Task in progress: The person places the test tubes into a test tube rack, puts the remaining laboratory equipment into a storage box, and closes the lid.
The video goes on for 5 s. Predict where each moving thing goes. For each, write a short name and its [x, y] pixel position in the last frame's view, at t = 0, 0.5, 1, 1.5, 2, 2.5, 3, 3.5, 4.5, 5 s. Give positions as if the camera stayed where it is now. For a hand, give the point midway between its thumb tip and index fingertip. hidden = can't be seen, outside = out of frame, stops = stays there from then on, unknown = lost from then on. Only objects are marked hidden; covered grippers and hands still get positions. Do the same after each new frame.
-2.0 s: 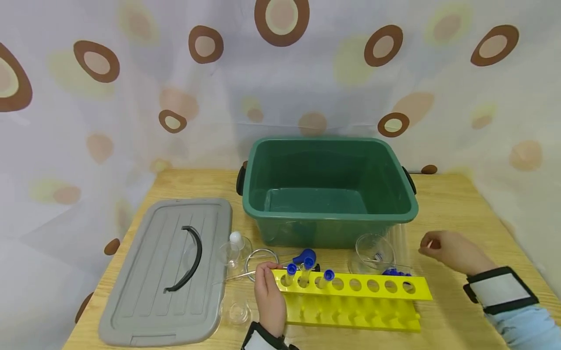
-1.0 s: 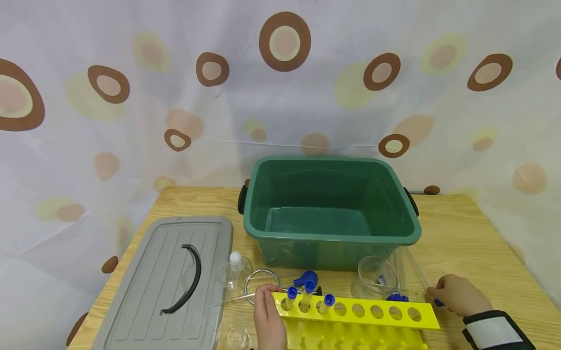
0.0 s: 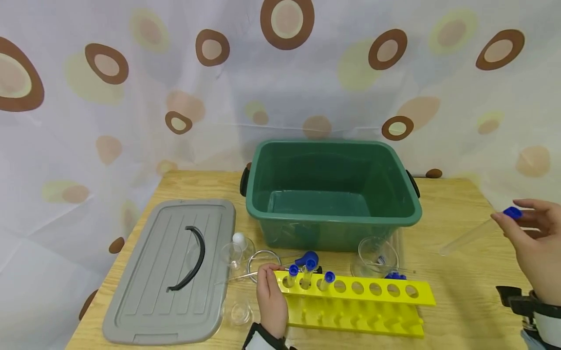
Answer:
clear test tube with blue cap: [478, 231] [479, 231] [394, 248] [356, 262] [344, 271] [344, 275] [341, 280] stops
right hand: [502, 204] [505, 197] [411, 227] [365, 244] [349, 252] [346, 257] [343, 265] [341, 268] [343, 270] [433, 239]

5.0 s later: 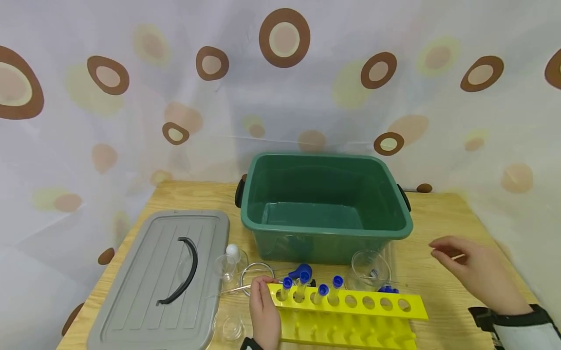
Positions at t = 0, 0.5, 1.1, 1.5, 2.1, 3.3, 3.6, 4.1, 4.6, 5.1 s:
clear test tube with blue cap: [394, 265] [394, 265] [400, 267] [405, 265] [434, 259] [455, 251] [424, 260] [375, 271] [363, 277] [358, 281]
right hand: [424, 250] [395, 282] [407, 287] [409, 283] [438, 248] [473, 221] [445, 229] [389, 248] [367, 254] [363, 262]

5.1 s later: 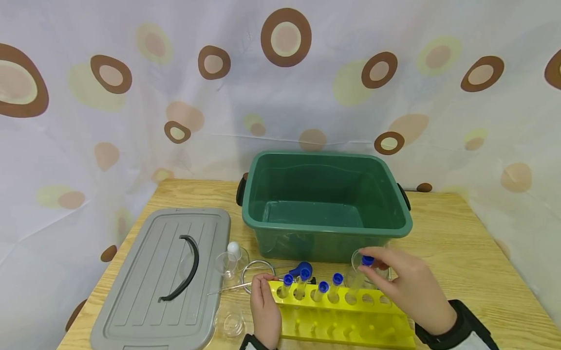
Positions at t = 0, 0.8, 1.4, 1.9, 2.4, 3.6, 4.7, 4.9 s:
clear test tube with blue cap: [358, 279] [354, 287] [351, 293] stops
clear test tube with blue cap: hidden hidden hidden hidden hidden [394, 266] [419, 257] [426, 254]
right hand: [363, 260] [357, 271] [354, 277] [352, 279] [366, 268] [400, 287] [423, 267] [433, 253]

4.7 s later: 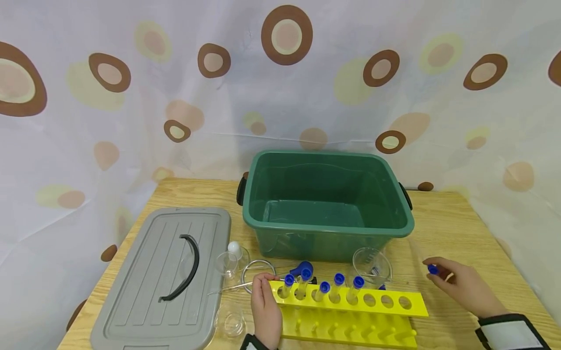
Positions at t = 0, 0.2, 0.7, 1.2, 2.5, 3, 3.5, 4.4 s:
clear test tube with blue cap: [421, 257] [428, 254] [446, 253] [461, 255] [401, 275] [386, 279] [382, 286] [376, 296]
right hand: [424, 267] [435, 253] [458, 239] [482, 226] [417, 253] [396, 261] [391, 269] [384, 282]

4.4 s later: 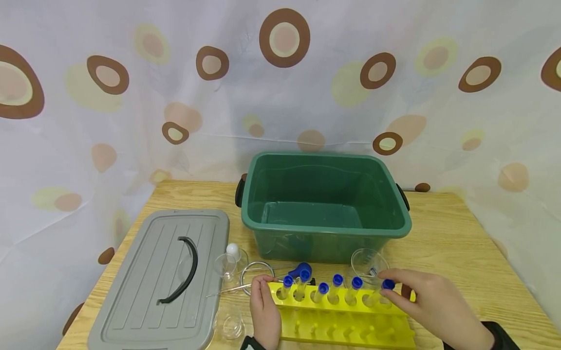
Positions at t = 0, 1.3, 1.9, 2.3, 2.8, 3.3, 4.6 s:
clear test tube with blue cap: [382, 267] [382, 267] [382, 267] [388, 269] [411, 272] [442, 258] [415, 282]
right hand: [383, 283] [419, 254] [388, 278] [393, 281] [403, 280] [434, 252] [433, 265]

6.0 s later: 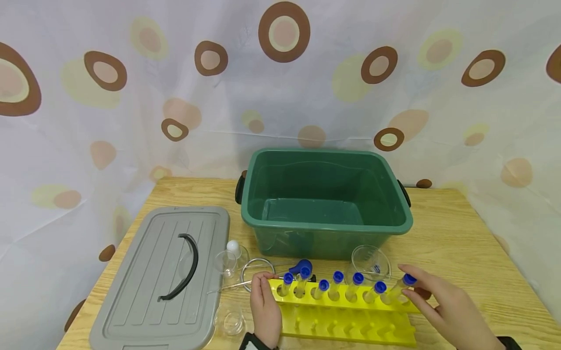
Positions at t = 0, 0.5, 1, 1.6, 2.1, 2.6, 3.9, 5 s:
clear test tube with blue cap: hidden hidden hidden hidden [381, 257] [395, 256] [447, 272] [415, 285]
right hand: [402, 276] [398, 279] [396, 283] [407, 253] [387, 267] [398, 269] [465, 250] [417, 266]

